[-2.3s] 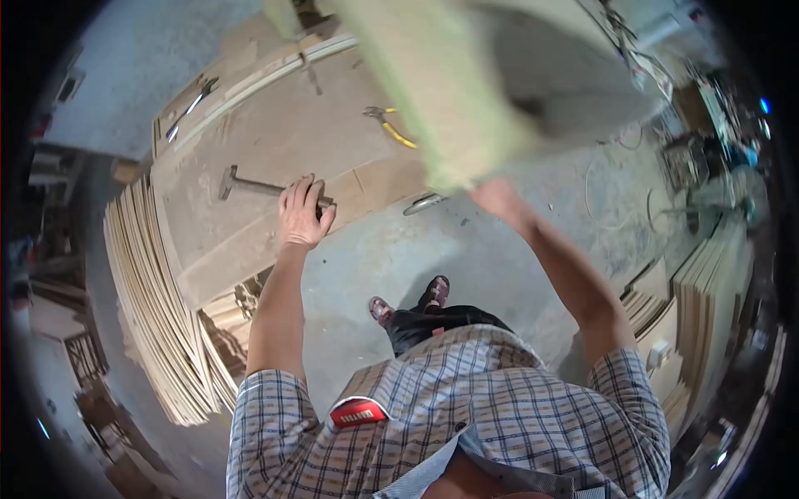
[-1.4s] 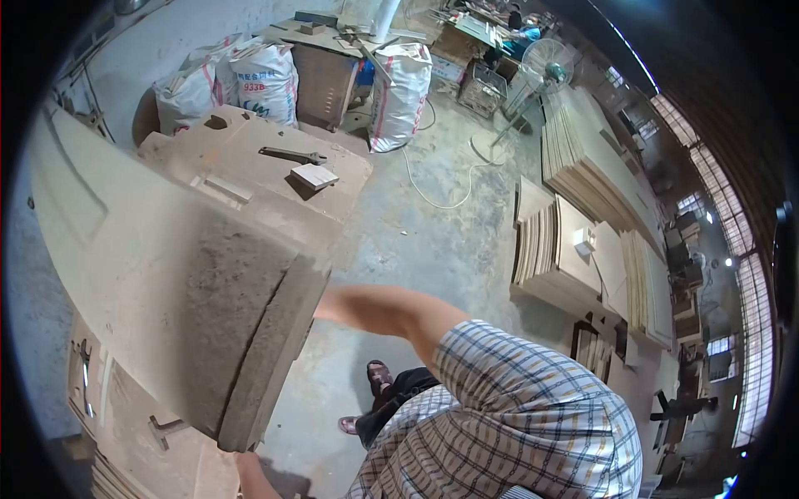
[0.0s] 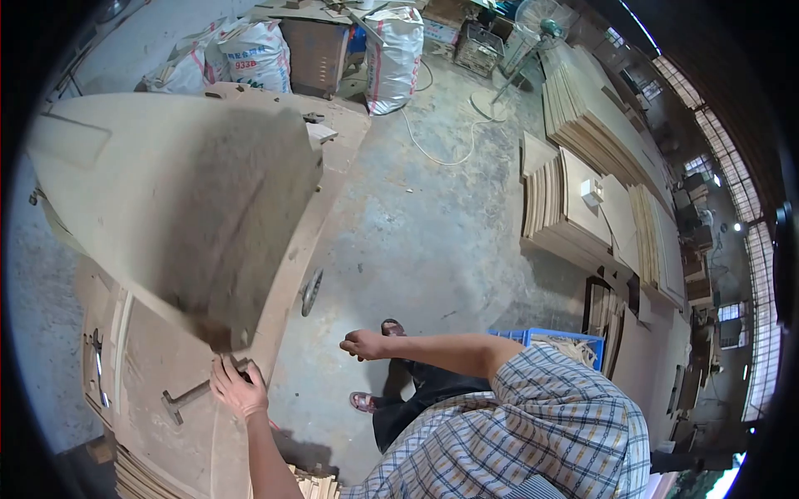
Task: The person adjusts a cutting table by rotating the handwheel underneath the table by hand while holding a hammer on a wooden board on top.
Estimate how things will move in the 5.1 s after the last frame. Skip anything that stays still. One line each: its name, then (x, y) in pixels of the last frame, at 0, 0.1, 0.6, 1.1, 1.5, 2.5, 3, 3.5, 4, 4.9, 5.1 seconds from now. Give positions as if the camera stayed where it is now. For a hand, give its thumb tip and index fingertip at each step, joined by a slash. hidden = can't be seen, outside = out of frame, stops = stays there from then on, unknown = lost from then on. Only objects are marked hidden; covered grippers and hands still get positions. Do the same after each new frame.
metal handwheel: (311, 292) (311, 292) (311, 292) (311, 292) (310, 293) (304, 298) (311, 292) (324, 273) (312, 289) (310, 294) (314, 287)
right hand: (340, 344)/(349, 352) (338, 354)/(345, 363) (364, 386)/(367, 392) (329, 301)/(325, 315) (306, 279)/(309, 291) (309, 282)/(297, 278) (313, 263)/(303, 269) (343, 254)/(335, 260) (318, 332)/(316, 327) (303, 277)/(298, 281) (310, 306)/(312, 301)

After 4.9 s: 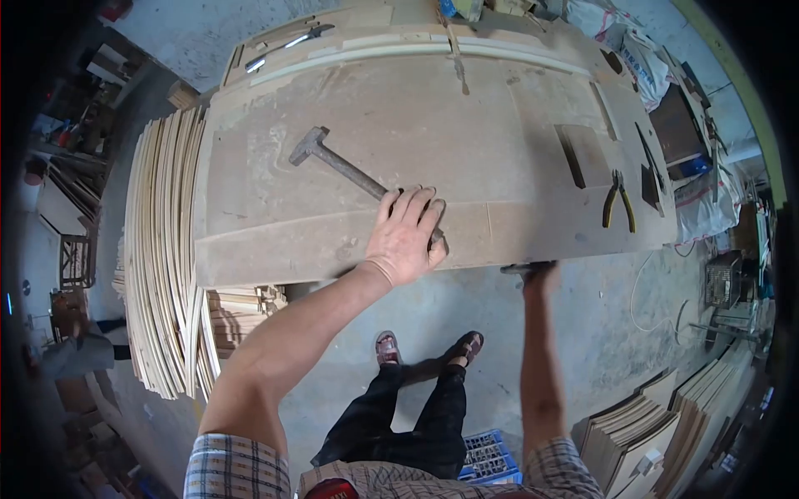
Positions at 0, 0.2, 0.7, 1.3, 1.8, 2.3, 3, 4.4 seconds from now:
hammer: (358, 177) (360, 177) (356, 176) (359, 177) (361, 178) (362, 178) (369, 174) (389, 189)
right hand: (545, 253)/(536, 249) (513, 273)/(515, 271) (502, 274)/(505, 268) (529, 256)/(531, 255) (541, 252)/(533, 252) (555, 264)/(546, 265) (534, 264)/(533, 263) (525, 260)/(526, 264)

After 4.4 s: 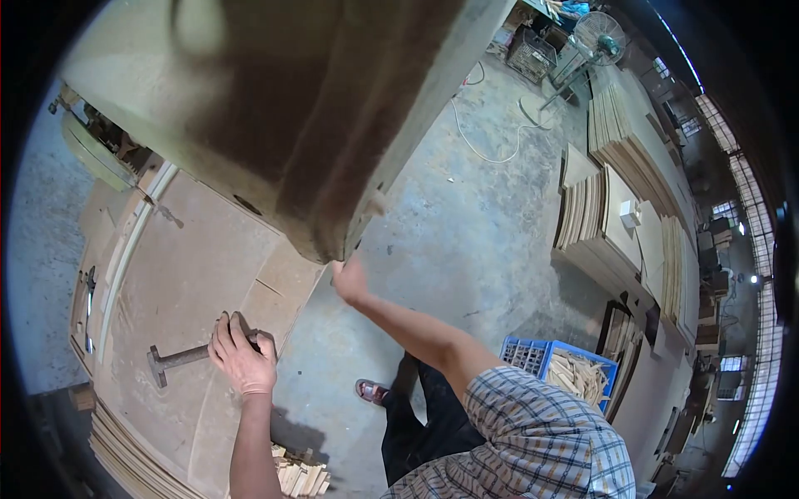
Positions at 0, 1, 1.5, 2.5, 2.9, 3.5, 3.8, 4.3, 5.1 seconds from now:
right hand: (332, 263)/(339, 261) (339, 249)/(338, 264) (339, 263)/(337, 268) (336, 267)/(341, 271) (342, 249)/(339, 256) (344, 240)/(339, 252) (338, 289)/(341, 285) (332, 277)/(339, 273) (344, 279)/(341, 273)

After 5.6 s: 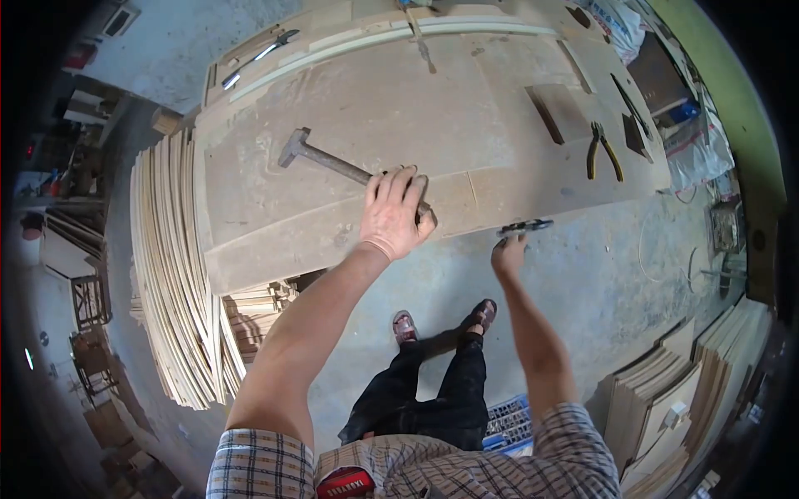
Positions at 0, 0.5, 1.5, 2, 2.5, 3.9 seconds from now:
right hand: (508, 240)/(509, 230) (509, 232)/(512, 229) (558, 223)/(542, 225) (533, 235)/(526, 236) (507, 241)/(514, 235) (522, 236)/(518, 234)

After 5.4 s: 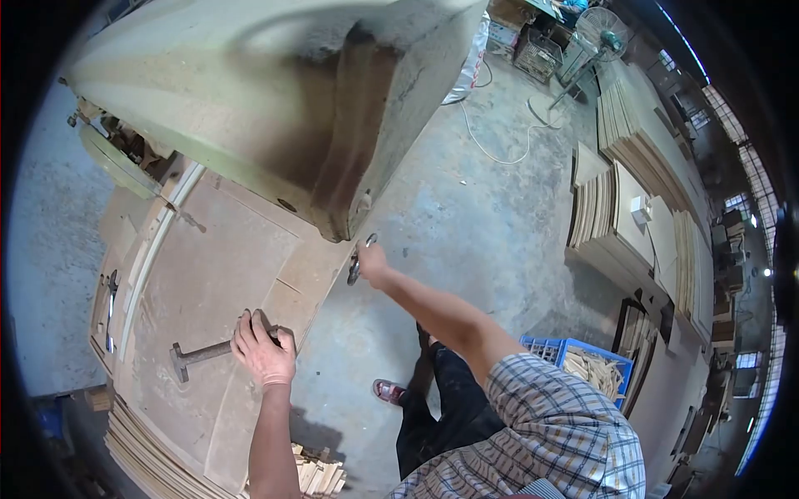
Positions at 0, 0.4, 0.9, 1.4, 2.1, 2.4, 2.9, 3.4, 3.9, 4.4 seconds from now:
hammer: (216, 351) (218, 349) (208, 357) (206, 366) (208, 362) stops
left hand: (277, 332)/(255, 312) (278, 332)/(257, 313) (272, 336)/(250, 320) (271, 344)/(250, 333) (270, 343)/(248, 330) (271, 343)/(249, 330) (272, 335)/(249, 319) stops
right hand: (356, 244)/(354, 256) (359, 284)/(357, 276) (353, 285)/(353, 274) (343, 270)/(353, 261) (344, 277)/(357, 269) (357, 254)/(352, 257) (355, 281)/(352, 270) (351, 289)/(354, 276) (350, 265)/(350, 266) (352, 248)/(350, 263)

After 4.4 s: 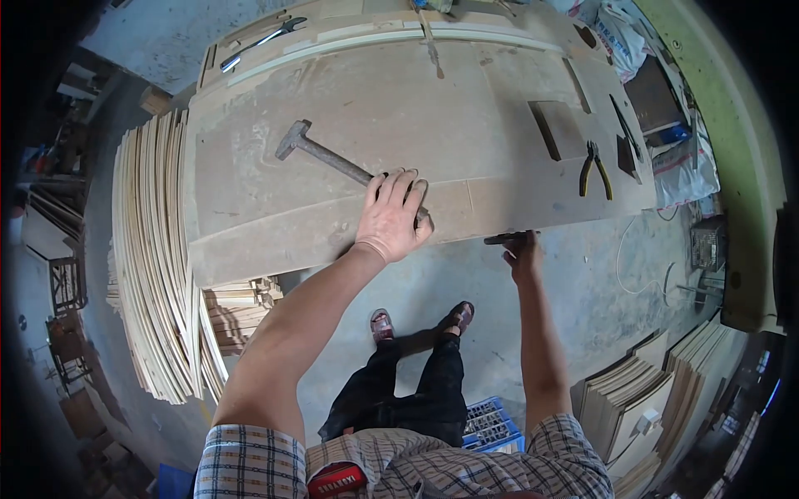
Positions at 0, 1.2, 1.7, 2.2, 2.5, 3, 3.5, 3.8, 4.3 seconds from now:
right hand: (528, 227)/(513, 234) (500, 243)/(498, 239) (492, 247)/(498, 236) (514, 226)/(504, 228) (489, 235)/(493, 231) (488, 237)/(491, 240) (526, 228)/(515, 229) (484, 244)/(493, 236) (486, 239)/(491, 231)

